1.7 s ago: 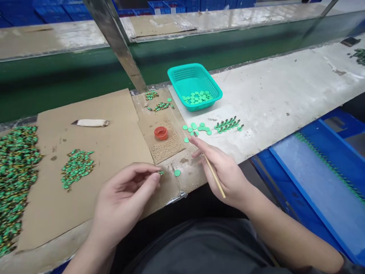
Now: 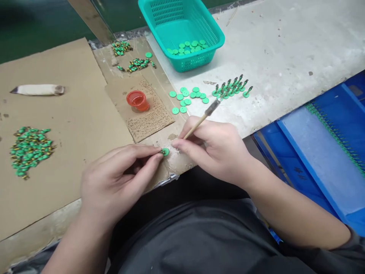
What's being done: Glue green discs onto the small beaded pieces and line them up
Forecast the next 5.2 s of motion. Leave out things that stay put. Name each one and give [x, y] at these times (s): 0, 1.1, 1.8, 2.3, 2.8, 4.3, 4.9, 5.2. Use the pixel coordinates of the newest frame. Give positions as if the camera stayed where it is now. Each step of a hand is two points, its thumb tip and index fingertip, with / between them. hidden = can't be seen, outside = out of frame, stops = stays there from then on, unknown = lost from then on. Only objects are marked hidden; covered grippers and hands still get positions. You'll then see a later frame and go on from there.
wooden glue applicator stick: [200, 123] [186, 124] [168, 145] [189, 107] [185, 111] [212, 120] stops
small green and gold beaded piece: [161, 152] [162, 159] [162, 157] [162, 155] [164, 155] [134, 172] hidden [117, 196]
green disc: [165, 151] [165, 151] [165, 151] [165, 151] [165, 151] [156, 170] [142, 202] [148, 184]
left hand: [158, 157]/[160, 156] [158, 155]/[160, 155] [154, 156]/[161, 158] [159, 156]/[163, 151] [162, 155]/[166, 155] [147, 159]/[149, 162] [130, 177]/[135, 195] [136, 163]/[143, 178]
right hand: [172, 142]/[180, 150] [152, 154]/[159, 151] [152, 156]/[157, 163] [162, 136]/[180, 149] [156, 147]/[171, 157] [183, 129]/[194, 142] [178, 131]/[191, 145] [180, 131]/[191, 145]

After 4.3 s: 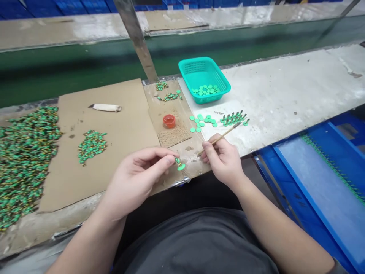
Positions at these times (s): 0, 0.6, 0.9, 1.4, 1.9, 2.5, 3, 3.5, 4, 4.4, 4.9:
wooden glue applicator stick: [220, 138] [219, 139] [219, 138] [219, 138] [209, 150] [204, 154] [249, 155] [280, 160] [300, 162] [289, 157] [274, 162]
small green and gold beaded piece: [177, 161] [177, 170] [178, 166] [186, 162] [188, 162] [187, 162] [186, 162] [234, 125] [243, 115] [242, 120] [242, 120]
green disc: [181, 167] [181, 177] [181, 171] [188, 163] [189, 162] [188, 162] [187, 163] [235, 127] [241, 121] stops
left hand: [179, 157]/[176, 161] [177, 162]/[173, 176] [176, 157]/[175, 169] [182, 161]/[186, 156] [185, 163]/[187, 163] [185, 163]/[186, 165] [185, 165]/[185, 161] [235, 122]/[230, 126] [245, 114]/[239, 118] [212, 116]/[211, 118] [210, 122]/[206, 129]
right hand: [201, 142]/[206, 152] [198, 143]/[204, 154] [199, 143]/[204, 154] [200, 144]/[204, 153] [190, 160]/[194, 166] [186, 161]/[192, 168] [226, 156]/[224, 166] [261, 157]/[256, 166] [281, 158]/[276, 167] [281, 157]/[265, 160] [276, 169]/[254, 162]

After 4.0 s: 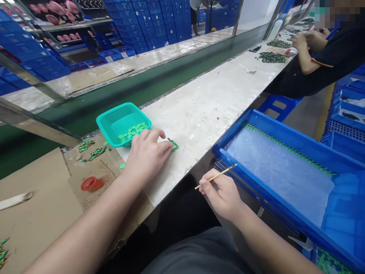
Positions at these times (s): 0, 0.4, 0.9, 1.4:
wooden glue applicator stick: [217, 176] [207, 175] [190, 191] [113, 262]
green disc: hidden [147, 163] [142, 166] [107, 226]
left hand: [170, 146]/[170, 149] [138, 162]/[144, 161] [135, 171]/[140, 176] [89, 237]/[104, 223]
right hand: [200, 180]/[200, 190] [199, 180]/[191, 187] [188, 201]/[178, 197] outside/[92, 248]

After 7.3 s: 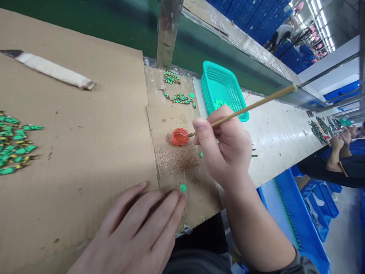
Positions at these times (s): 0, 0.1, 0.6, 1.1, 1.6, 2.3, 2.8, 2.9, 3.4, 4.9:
wooden glue applicator stick: [241, 112] [243, 121] [218, 144] [221, 145] [243, 198] [239, 199] [258, 194] [261, 195] [203, 223] hidden
left hand: [170, 231]/[186, 203] [171, 231]/[186, 203] [171, 232]/[185, 203] [170, 233]/[185, 203] [169, 235]/[185, 207] [164, 234]/[188, 207] [164, 227]/[190, 201] [170, 224]/[188, 197] outside unknown
right hand: [195, 119]/[202, 141] [199, 125]/[205, 148] [187, 147]/[194, 164] [189, 149]/[196, 165] [202, 191]/[204, 204] [198, 194]/[200, 209] [226, 188]/[218, 197] [230, 188]/[220, 192] [186, 212]/[181, 220] unknown

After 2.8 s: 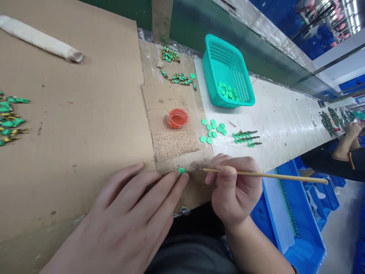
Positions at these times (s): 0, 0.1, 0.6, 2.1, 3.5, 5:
wooden glue applicator stick: [259, 175] [262, 177] [199, 205] hidden [256, 169] [238, 168]
left hand: [161, 207]/[187, 184] [166, 204]/[185, 180] outside unknown
right hand: [224, 169]/[216, 178] [228, 170]/[218, 174] [182, 193]/[176, 200] unknown

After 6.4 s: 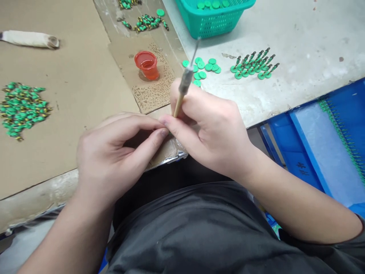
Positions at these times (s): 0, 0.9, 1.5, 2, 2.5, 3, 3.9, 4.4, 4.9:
wooden glue applicator stick: [185, 82] [209, 82] [192, 80] [172, 81] [237, 84] [229, 90] [241, 114] [282, 154] [296, 149]
green disc: [170, 130] [170, 130] [170, 130] [169, 146] [169, 183] hidden [186, 123] [254, 74] hidden
small green and gold beaded piece: hidden [167, 129] [169, 130] [170, 131] [166, 156] hidden [182, 112] [259, 64] hidden
right hand: [161, 118]/[160, 121] [178, 119]/[186, 131] [164, 119]/[170, 131] [161, 119]/[172, 132] [202, 99]/[209, 115] [198, 102]/[205, 115] [214, 121]/[213, 135] [266, 153]/[260, 165] [284, 149]/[272, 160]

